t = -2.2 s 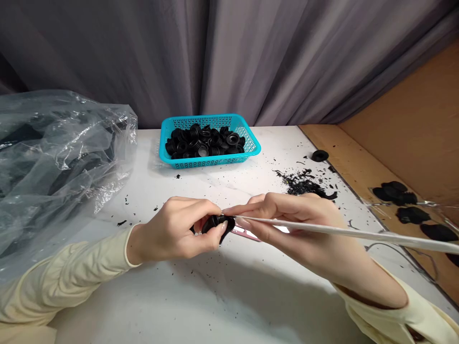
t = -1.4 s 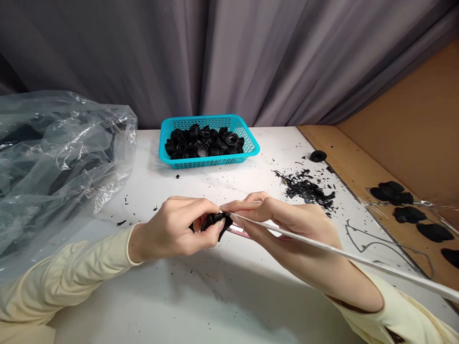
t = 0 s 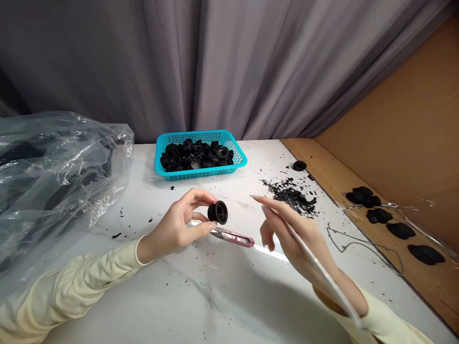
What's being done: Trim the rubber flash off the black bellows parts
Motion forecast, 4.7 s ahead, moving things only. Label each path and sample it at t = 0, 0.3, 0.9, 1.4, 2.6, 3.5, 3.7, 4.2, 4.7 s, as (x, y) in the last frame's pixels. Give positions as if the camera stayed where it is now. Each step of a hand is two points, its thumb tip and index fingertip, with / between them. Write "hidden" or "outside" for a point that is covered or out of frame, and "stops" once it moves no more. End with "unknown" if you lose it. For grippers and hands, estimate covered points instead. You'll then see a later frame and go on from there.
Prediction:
black rubber bellows part: (218, 212) (223, 220) (229, 233) (226, 228) (224, 228) (226, 233) (226, 234) (224, 238) (222, 243)
craft knife with long white handle: (312, 258) (268, 265) (283, 265) (278, 264) (266, 276) (277, 273) (279, 271) (278, 260) (275, 265)
left hand: (216, 223)/(216, 205) (221, 231)/(220, 218) (225, 246)/(232, 226) (224, 239)/(229, 223) (223, 233)/(224, 222) (226, 246)/(235, 230) (227, 244)/(233, 231) (225, 245)/(231, 236) (223, 248)/(230, 240)
right hand: (265, 213)/(250, 202) (243, 232)/(232, 216) (240, 233)/(235, 231) (239, 230)/(232, 228) (236, 243)/(228, 237) (235, 239)/(231, 244) (236, 238)/(231, 246) (233, 232)/(230, 253) (231, 234)/(229, 254)

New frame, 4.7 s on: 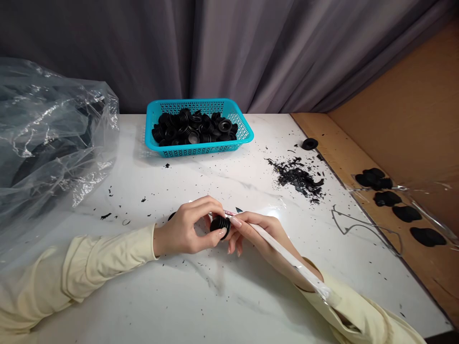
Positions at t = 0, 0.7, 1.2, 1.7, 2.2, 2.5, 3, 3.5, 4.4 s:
black rubber bellows part: (220, 226) (219, 226) (220, 211) (221, 209) (224, 208) (225, 211) (219, 209) (210, 193) (202, 200)
craft knife with long white handle: (282, 251) (281, 251) (292, 246) (285, 251) (253, 254) (276, 261) (303, 235) (317, 194) (261, 249)
left hand: (221, 231)/(229, 223) (220, 232)/(228, 223) (218, 206)/(224, 204) (221, 215)/(225, 203) (227, 219)/(228, 201) (227, 222)/(229, 209) (226, 217)/(217, 218) (197, 255)/(225, 214) (197, 208)/(215, 196)
right hand: (231, 218)/(228, 238) (230, 219)/(228, 242) (248, 207)/(239, 215) (244, 212)/(237, 211) (235, 225)/(227, 217) (235, 220)/(230, 218) (230, 211)/(226, 192) (225, 186)/(216, 185) (205, 218)/(208, 218)

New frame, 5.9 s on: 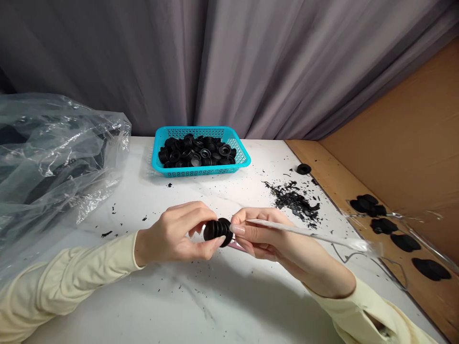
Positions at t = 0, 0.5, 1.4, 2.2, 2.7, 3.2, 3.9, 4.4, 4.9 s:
black rubber bellows part: (218, 231) (214, 235) (213, 243) (214, 247) (215, 249) (210, 243) (212, 247) (215, 233) (221, 229)
craft knife with long white handle: (308, 233) (282, 220) (336, 235) (314, 230) (301, 225) (301, 288) (297, 214) (269, 212) (284, 208)
left hand: (218, 229)/(218, 232) (214, 226)/(209, 243) (210, 232)/(209, 252) (212, 237)/(204, 258) (213, 239)/(202, 261) (211, 234)/(199, 257) (211, 240)/(207, 263) (212, 232)/(214, 235) (218, 233)/(230, 229)
right hand: (230, 224)/(241, 240) (227, 223)/(234, 233) (248, 232)/(253, 244) (232, 237)/(250, 259) (231, 239)/(247, 257) (232, 240)/(219, 244) (239, 210)/(241, 221) (235, 226)/(247, 237) (238, 216)/(252, 230)

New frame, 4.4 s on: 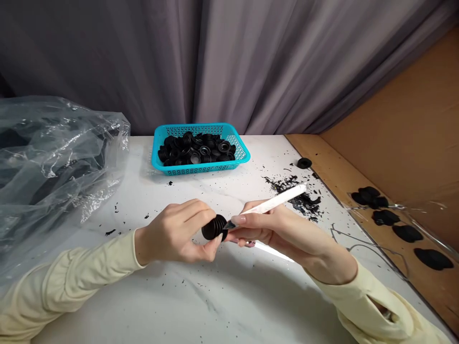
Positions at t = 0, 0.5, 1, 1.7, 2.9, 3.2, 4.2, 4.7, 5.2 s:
black rubber bellows part: (215, 227) (221, 224) (224, 221) (223, 223) (211, 230) (212, 233) stops
craft knife with long white handle: (267, 205) (282, 201) (278, 199) (279, 199) (288, 203) (310, 224) (305, 225) (306, 221) (302, 219)
left hand: (211, 227)/(214, 230) (218, 227)/(229, 224) (220, 226)/(229, 219) (220, 226)/(230, 219) (208, 222)/(212, 236) (210, 225)/(212, 240) (211, 227)/(213, 244) stops
right hand: (233, 220)/(246, 230) (237, 211)/(251, 223) (241, 206)/(253, 218) (242, 210)/(255, 221) (237, 211)/(253, 225) (233, 226)/(244, 243) (231, 224)/(240, 240) (232, 228)/(247, 244) (232, 230)/(248, 245)

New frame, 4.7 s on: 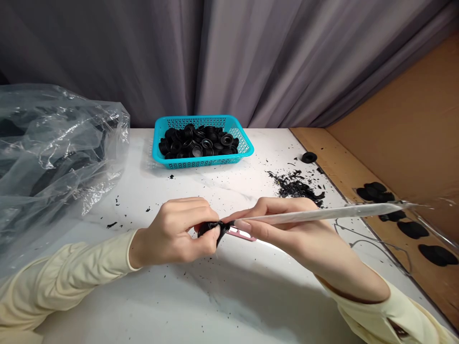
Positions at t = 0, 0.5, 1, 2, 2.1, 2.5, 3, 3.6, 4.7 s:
craft knife with long white handle: (314, 215) (310, 213) (336, 258) (335, 233) (334, 230) (313, 216) (311, 219) (311, 221) (298, 278)
left hand: (212, 220)/(217, 238) (210, 221)/(216, 240) (211, 220)/(212, 239) (215, 224)/(215, 234) (217, 225)/(214, 234) stops
right hand: (235, 222)/(250, 238) (235, 224)/(251, 239) (234, 227)/(224, 232) (236, 219)/(250, 228) (235, 221)/(253, 230) (234, 221)/(248, 235) (233, 220)/(260, 234) (232, 220)/(257, 236) (238, 227)/(236, 246)

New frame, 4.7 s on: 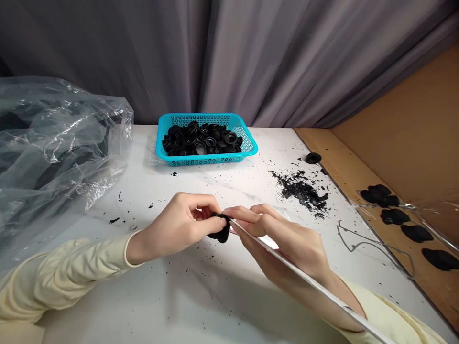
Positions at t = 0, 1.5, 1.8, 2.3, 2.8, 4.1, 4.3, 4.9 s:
black rubber bellows part: (219, 227) (223, 216) (229, 214) (228, 209) (225, 216) (222, 236) stops
craft knife with long white handle: (305, 277) (298, 202) (305, 198) (298, 195) (334, 207) (312, 216) stops
left hand: (224, 221)/(222, 232) (224, 218)/(231, 222) (238, 227)/(232, 210) (236, 220)/(226, 209) (227, 215)/(212, 224) (234, 232)/(204, 234) stops
right hand: (244, 225)/(242, 244) (245, 208)/(271, 224) (251, 202)/(280, 219) (250, 200)/(277, 215) (251, 202)/(282, 221) (235, 217)/(263, 233) stops

